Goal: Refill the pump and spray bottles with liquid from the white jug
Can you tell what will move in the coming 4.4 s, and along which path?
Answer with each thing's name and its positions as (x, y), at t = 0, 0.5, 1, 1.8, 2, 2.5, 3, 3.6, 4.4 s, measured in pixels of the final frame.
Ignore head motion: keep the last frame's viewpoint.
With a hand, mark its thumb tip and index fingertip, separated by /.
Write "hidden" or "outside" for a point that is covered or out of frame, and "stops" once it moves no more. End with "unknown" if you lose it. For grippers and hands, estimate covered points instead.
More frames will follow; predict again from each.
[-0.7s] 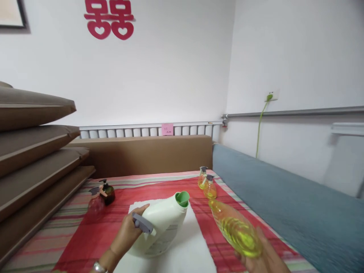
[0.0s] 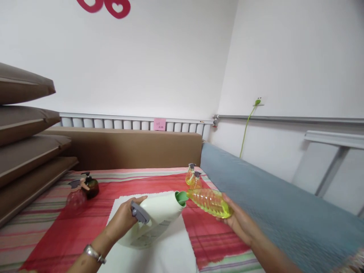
white detergent jug: (154, 217) (153, 217) (153, 217) (154, 217) (154, 218) (154, 219) (151, 220) (147, 220) (146, 220)
yellow ribbed spray bottle: (211, 202) (210, 199) (211, 196) (209, 193) (207, 190) (192, 184) (183, 184) (185, 181) (190, 181)
grey and pale green spray head: (140, 213) (140, 214) (140, 213) (140, 214) (141, 215) (140, 215) (137, 216) (134, 219) (132, 217)
left hand: (137, 214)/(147, 198) (138, 214)/(149, 199) (136, 215)/(149, 198) (136, 216)/(147, 198) (136, 216)/(147, 198) (136, 216)/(148, 199) (133, 218)/(146, 199) (132, 219)/(141, 200) (130, 221)/(140, 201)
right hand: (221, 195)/(215, 194) (219, 190)/(215, 190) (219, 187)/(215, 187) (214, 181)/(213, 182) (211, 179)/(211, 176) (191, 189)/(188, 167) (182, 191)/(179, 169) (184, 186)/(183, 164) (191, 183)/(192, 162)

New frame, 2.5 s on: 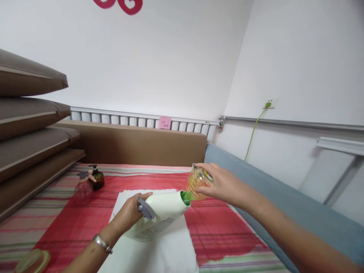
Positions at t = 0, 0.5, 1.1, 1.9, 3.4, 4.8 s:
white detergent jug: (159, 214) (156, 214) (152, 214) (152, 214) (162, 191) (162, 191)
yellow ribbed spray bottle: (199, 183) (190, 182) (192, 179) (197, 179) (175, 215) (158, 239)
grey and pale green spray head: (146, 209) (143, 210) (139, 212) (137, 210) (125, 200) (139, 213)
left hand: (141, 209)/(153, 194) (139, 211)/(151, 194) (137, 211)/(147, 195) (135, 213)/(146, 196) (133, 200)/(130, 189) (146, 204)/(148, 201)
right hand: (198, 187)/(195, 166) (189, 188)/(186, 167) (192, 183)/(190, 162) (198, 182)/(199, 162) (190, 211)/(179, 208) (173, 227)/(164, 227)

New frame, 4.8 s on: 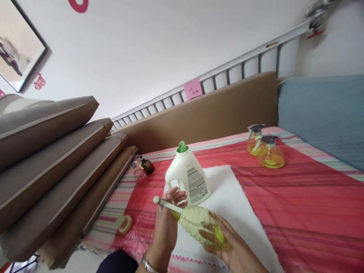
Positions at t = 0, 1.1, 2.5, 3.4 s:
yellow ribbed spray bottle: (202, 227) (199, 227) (194, 235) (193, 231)
grey and pale green spray head: (165, 203) (162, 197) stops
left hand: (169, 194)/(176, 188) (172, 191)/(179, 200) (171, 194)/(173, 204) (169, 193)/(172, 204)
right hand: (218, 217)/(210, 212) (209, 248)/(208, 212) (208, 231)/(197, 227) (210, 236)/(203, 217)

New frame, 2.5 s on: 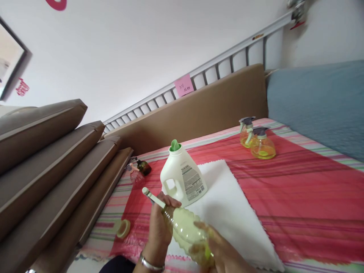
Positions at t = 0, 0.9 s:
right hand: (204, 230)/(194, 225) (206, 235)/(199, 215)

